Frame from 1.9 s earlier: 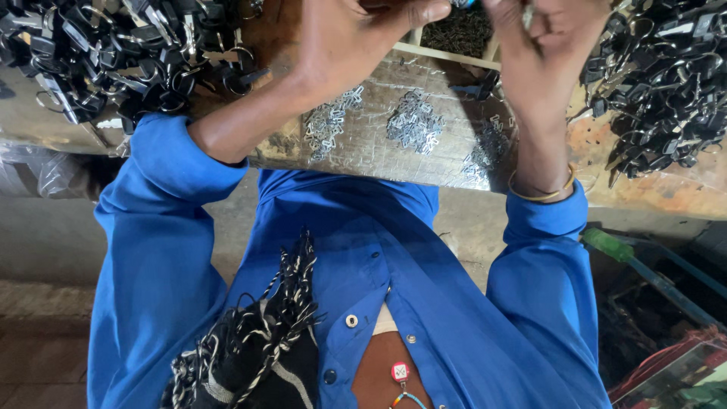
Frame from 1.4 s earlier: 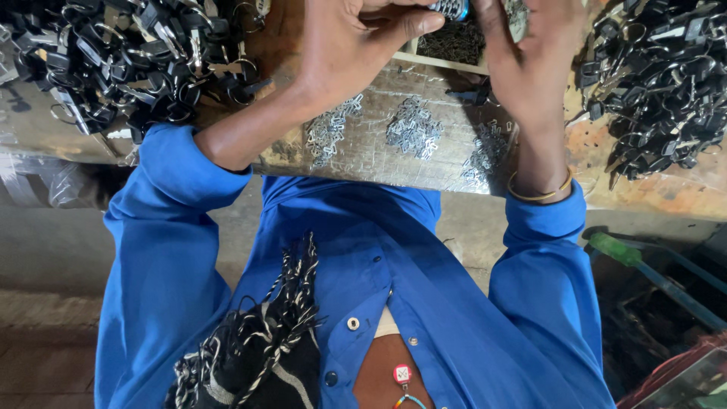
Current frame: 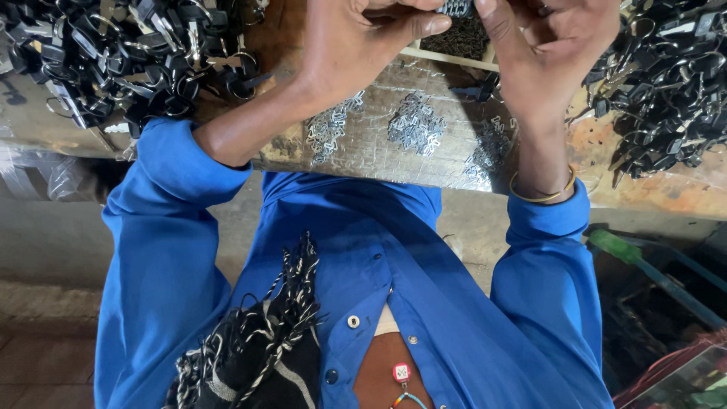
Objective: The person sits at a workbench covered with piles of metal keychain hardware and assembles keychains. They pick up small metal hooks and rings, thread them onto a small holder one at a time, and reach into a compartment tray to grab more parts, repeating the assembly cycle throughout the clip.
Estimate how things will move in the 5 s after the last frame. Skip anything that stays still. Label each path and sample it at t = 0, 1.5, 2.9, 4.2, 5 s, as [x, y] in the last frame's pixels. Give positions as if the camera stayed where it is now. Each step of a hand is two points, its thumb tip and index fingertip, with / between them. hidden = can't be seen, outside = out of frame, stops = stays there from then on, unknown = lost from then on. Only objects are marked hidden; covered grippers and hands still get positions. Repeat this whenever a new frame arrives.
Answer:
small metal lock cylinder with blue end: [454, 7] hidden [382, 187] [377, 182] [373, 182]
right hand: [488, 6]/outside [422, 182]/[441, 168] [391, 195]/[403, 189] [390, 199]/[393, 195] [396, 192]/[406, 183]

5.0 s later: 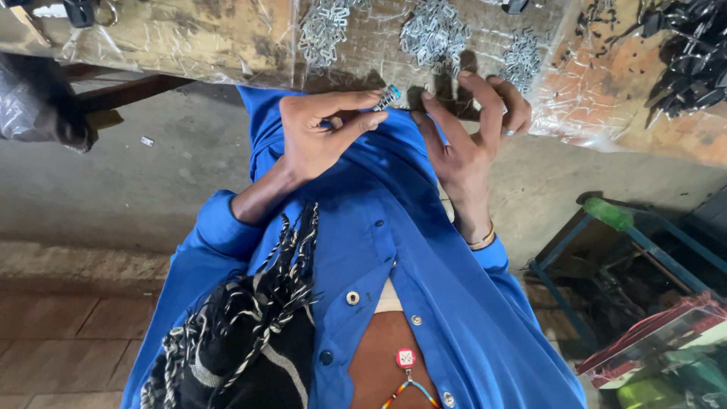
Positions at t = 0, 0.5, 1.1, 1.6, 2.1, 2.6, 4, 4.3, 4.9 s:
small metal lock cylinder with blue end: [386, 98] [390, 100] [397, 113] [389, 100] [392, 103] [400, 114] [379, 89] [379, 88] [311, 67]
left hand: [377, 116]/[373, 99] [379, 118]/[376, 100] [387, 130]/[386, 115] [380, 117]/[378, 97] [381, 120]/[378, 102] [388, 130]/[385, 114] [368, 108]/[363, 91] [368, 108]/[366, 89] [306, 92]/[297, 78]
right hand: [413, 112]/[429, 97] [408, 120]/[418, 114] [422, 119]/[428, 98] [416, 122]/[427, 118] [400, 114]/[430, 96] [463, 110]/[485, 99] [426, 122]/[434, 119] [398, 118]/[398, 107] [352, 108]/[352, 71]

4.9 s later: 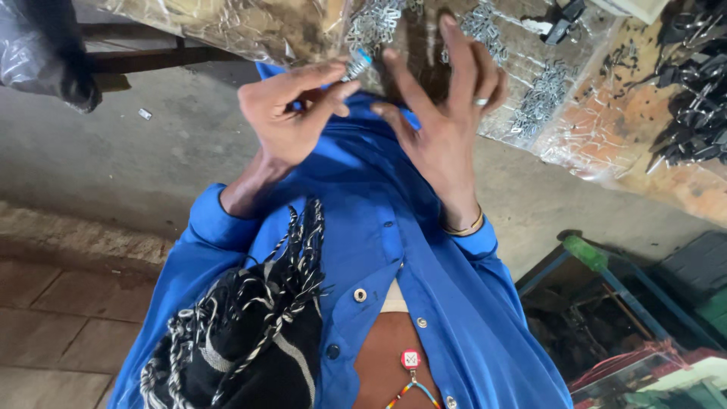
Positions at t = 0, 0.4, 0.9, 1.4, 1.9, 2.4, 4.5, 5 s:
small metal lock cylinder with blue end: [356, 64] [374, 76] [400, 96] [412, 129] [410, 114] [427, 222] hidden hidden
key with black plastic head: [561, 23] [561, 23] [561, 23] [561, 23] [486, 112] hidden [569, 42] [574, 36]
left hand: [345, 87]/[340, 71] [360, 98]/[356, 80] [383, 117]/[387, 103] [407, 139]/[415, 120] [407, 123]/[409, 102] [401, 165]/[400, 142] unknown
right hand: [386, 110]/[395, 74] [404, 112]/[413, 106] [400, 116]/[420, 103] [499, 77]/[520, 58] [470, 123]/[486, 106] [461, 210]/[458, 207] [587, 36]/[619, 31] outside

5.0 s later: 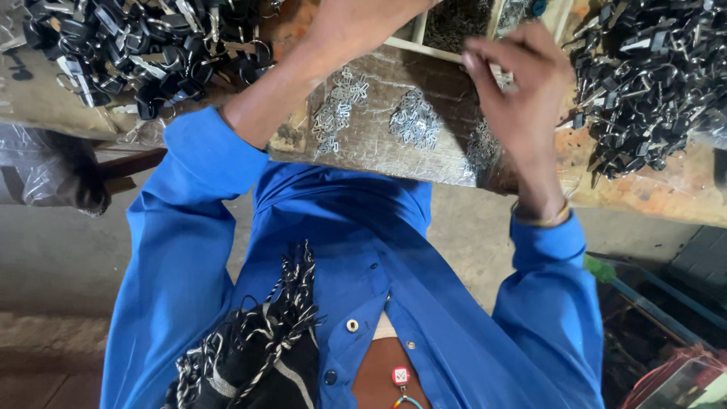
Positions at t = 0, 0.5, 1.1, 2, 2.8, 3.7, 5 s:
right hand: [475, 58]/[478, 45] [492, 3]/outside outside outside outside outside/[520, 4] outside

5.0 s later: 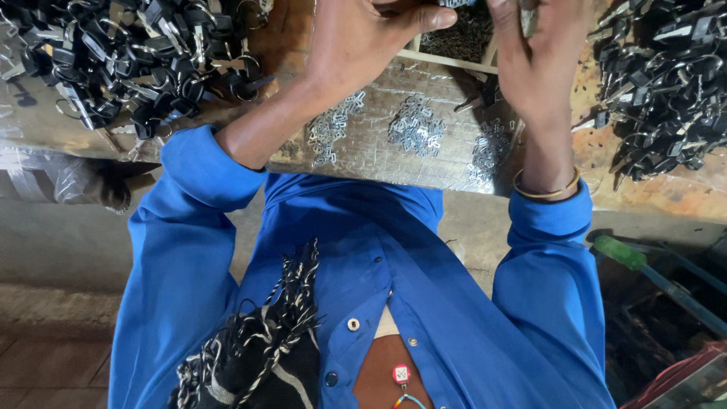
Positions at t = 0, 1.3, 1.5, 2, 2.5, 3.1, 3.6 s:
left hand: [448, 23]/[430, 9] [445, 19]/[418, 17] [445, 19]/[421, 14] [442, 25]/[434, 5] [443, 18]/outside [446, 23]/outside [445, 23]/[439, 4]
right hand: outside [484, 1]/outside [476, 8]/[481, 5] outside/[481, 2] outside outside outside

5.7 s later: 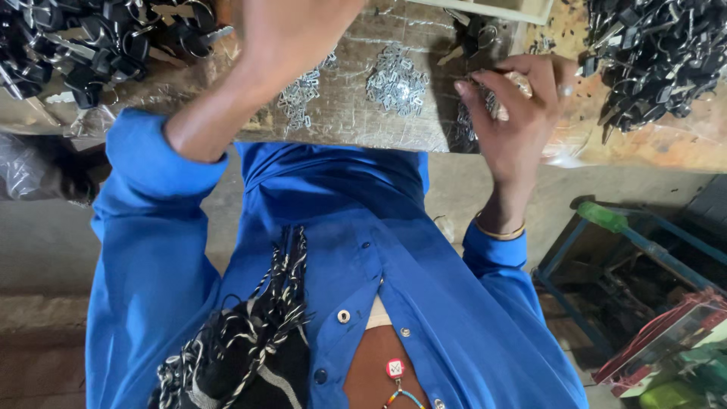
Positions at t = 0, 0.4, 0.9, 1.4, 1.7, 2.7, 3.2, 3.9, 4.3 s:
small metal lock cylinder with blue end: hidden [346, 112] [365, 147] [371, 137] [375, 142] [364, 132] [367, 130] [355, 130] [355, 130]
right hand: [460, 91]/[476, 80] [423, 145]/[465, 107] [400, 162]/[407, 161] [384, 144]/[394, 135] [383, 151]/[393, 146] [454, 126]/[460, 120] [379, 140]/[382, 129] [376, 145]/[395, 110] [381, 146]/[396, 122]

